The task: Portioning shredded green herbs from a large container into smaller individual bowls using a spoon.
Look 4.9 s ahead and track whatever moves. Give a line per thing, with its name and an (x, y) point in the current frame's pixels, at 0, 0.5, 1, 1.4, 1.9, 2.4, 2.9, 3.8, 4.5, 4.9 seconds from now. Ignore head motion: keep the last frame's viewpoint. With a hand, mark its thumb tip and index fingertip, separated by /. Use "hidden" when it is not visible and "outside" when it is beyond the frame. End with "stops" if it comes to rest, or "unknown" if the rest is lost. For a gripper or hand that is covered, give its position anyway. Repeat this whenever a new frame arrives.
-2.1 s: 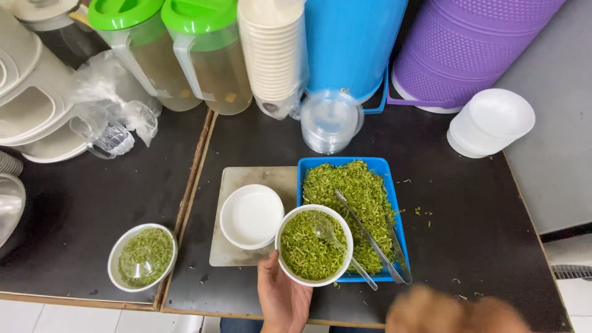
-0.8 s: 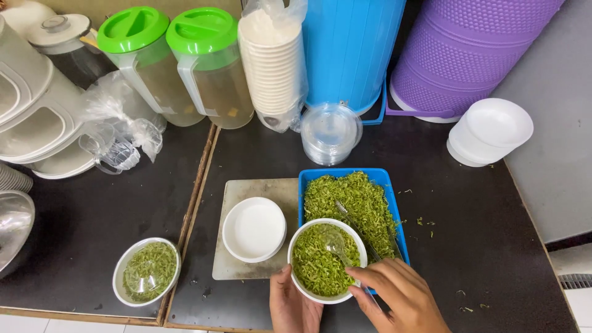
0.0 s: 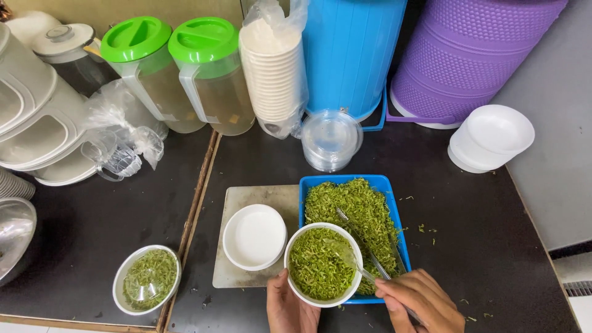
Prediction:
clear plastic spoon: (370, 277) (374, 283) (377, 296) (364, 288) (368, 275) (364, 273) (367, 281) (366, 279) (359, 283) (345, 283)
left hand: (285, 271)/(301, 250) (284, 271)/(299, 248) (282, 270)/(297, 247) (282, 271)/(299, 248) (282, 272)/(297, 248) (285, 273)/(304, 249) (284, 273)/(302, 249) (292, 267)/(312, 246) (292, 266)/(313, 246) (292, 265)/(316, 244)
right hand: (384, 293)/(374, 276) (395, 297)/(376, 281) (391, 304)/(367, 293) (381, 299)/(363, 289) (380, 288)/(365, 277) (375, 286)/(360, 271) (377, 287)/(365, 278) (376, 291)/(361, 275) (370, 293)/(357, 281) (351, 292)/(345, 280)

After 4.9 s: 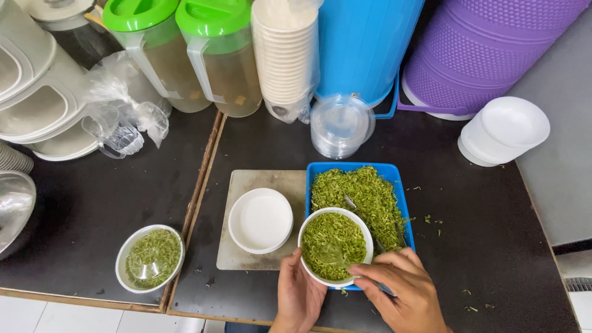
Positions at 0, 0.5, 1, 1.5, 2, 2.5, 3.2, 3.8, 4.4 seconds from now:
clear plastic spoon: (353, 269) (365, 258) (370, 264) (369, 266) (364, 270) (357, 251) (343, 267) (352, 285) (378, 269)
left hand: (299, 250)/(322, 230) (299, 253)/(314, 229) (303, 262)/(316, 233) (300, 255)/(317, 234) (297, 250)/(318, 230) (302, 255)/(315, 228) (299, 253)/(315, 227) (296, 250)/(320, 230) (299, 262)/(314, 233)
right hand: (359, 278)/(354, 266) (367, 272)/(363, 256) (372, 278)/(367, 261) (374, 282)/(367, 266) (366, 287)/(362, 266) (356, 265)/(354, 250) (343, 284)/(339, 269) (359, 294)/(348, 285) (388, 281)/(375, 263)

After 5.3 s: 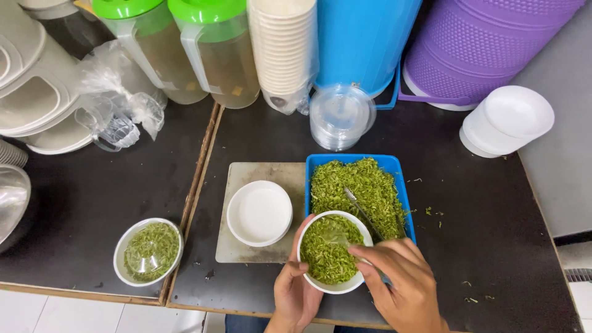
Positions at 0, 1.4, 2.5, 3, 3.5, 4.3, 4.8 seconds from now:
white bowl of shredded green herbs: (335, 252) (332, 251) (334, 250) (328, 242) stops
clear plastic spoon: (358, 253) (346, 260) (356, 253) (351, 259) (353, 285) (350, 271) (368, 259)
left hand: (308, 260)/(315, 216) (289, 242)/(320, 225) (303, 250)/(318, 226) (302, 249)/(313, 224) (322, 251)/(310, 223) (302, 248)/(316, 227) (300, 247)/(313, 226)
right hand: (360, 264)/(350, 249) (350, 277)/(341, 256) (355, 267)/(348, 247) (360, 282)/(348, 257) (362, 297)/(352, 276) (351, 284)/(346, 265) (371, 270)/(367, 252)

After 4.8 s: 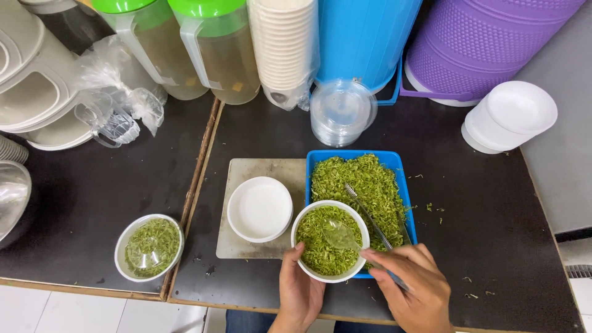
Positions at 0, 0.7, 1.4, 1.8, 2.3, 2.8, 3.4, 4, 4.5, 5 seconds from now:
white bowl of shredded green herbs: (330, 240) (330, 240) (331, 240) (329, 238) (326, 235) (299, 218) (298, 218) (310, 224) stops
clear plastic spoon: (368, 255) (385, 255) (387, 259) (367, 260) (386, 264) (416, 244) (376, 263) (386, 254) (386, 250) (398, 261)
left hand: (300, 244)/(313, 223) (298, 244)/(313, 222) (299, 243)/(312, 221) (297, 242)/(312, 221) (292, 241)/(308, 219) (268, 233)/(278, 207) (266, 233)/(273, 206) (279, 237)/(289, 211) (281, 239)/(288, 212) (279, 242)/(285, 215)
right hand: (371, 266)/(367, 249) (395, 271)/(389, 249) (401, 269)/(389, 256) (375, 273)/(364, 259) (414, 282)/(396, 265) (448, 258)/(438, 249) (381, 276)/(370, 260) (391, 259)/(378, 249) (395, 250)/(377, 242) (403, 259)/(391, 260)

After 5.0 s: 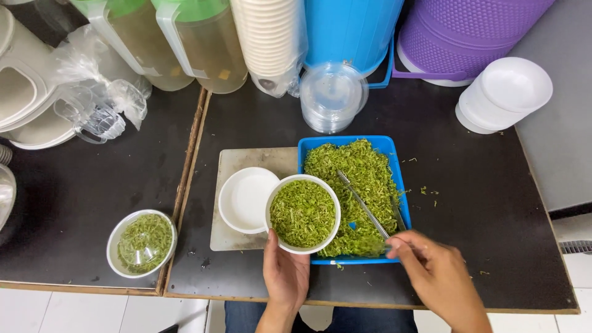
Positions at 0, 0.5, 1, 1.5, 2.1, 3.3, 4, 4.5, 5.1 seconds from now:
white bowl of shredded green herbs: (302, 214) (299, 216) (294, 215) (291, 215) (293, 214) (313, 215) (321, 204) stops
clear plastic spoon: (392, 246) (371, 248) (386, 234) (377, 247) (368, 231) (345, 203) (357, 194) (373, 195) (374, 194)
left hand: (271, 232)/(277, 205) (268, 235)/(274, 207) (265, 237)/(269, 207) (265, 239)/(266, 211) (266, 239)/(268, 211) (284, 231)/(292, 204) (288, 216)/(297, 193) (282, 217)/(290, 194) (284, 218)/(292, 195)
right hand: (397, 243)/(385, 245) (378, 248)/(362, 233) (413, 246)/(395, 229) (379, 257)/(372, 234) (328, 253)/(362, 239) (356, 212)/(338, 200) (353, 202)/(350, 195) (382, 198)/(375, 198) (381, 190)/(379, 192)

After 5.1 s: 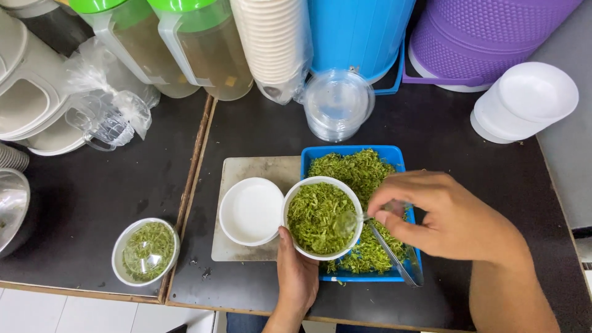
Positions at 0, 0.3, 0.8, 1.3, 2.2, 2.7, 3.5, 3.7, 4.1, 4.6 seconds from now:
clear plastic spoon: (370, 216) (372, 198) (344, 211) (365, 195) (350, 198) (366, 204) (351, 213) (360, 205) (362, 216) (351, 221)
right hand: (378, 212)/(375, 213) (388, 201)/(381, 203) (355, 214)/(350, 214) (378, 193)/(370, 197) (356, 191)/(348, 201) (371, 191)/(366, 203) (350, 203)/(345, 213) (367, 198)/(360, 208) (366, 211)/(359, 217) (349, 215)/(344, 222)

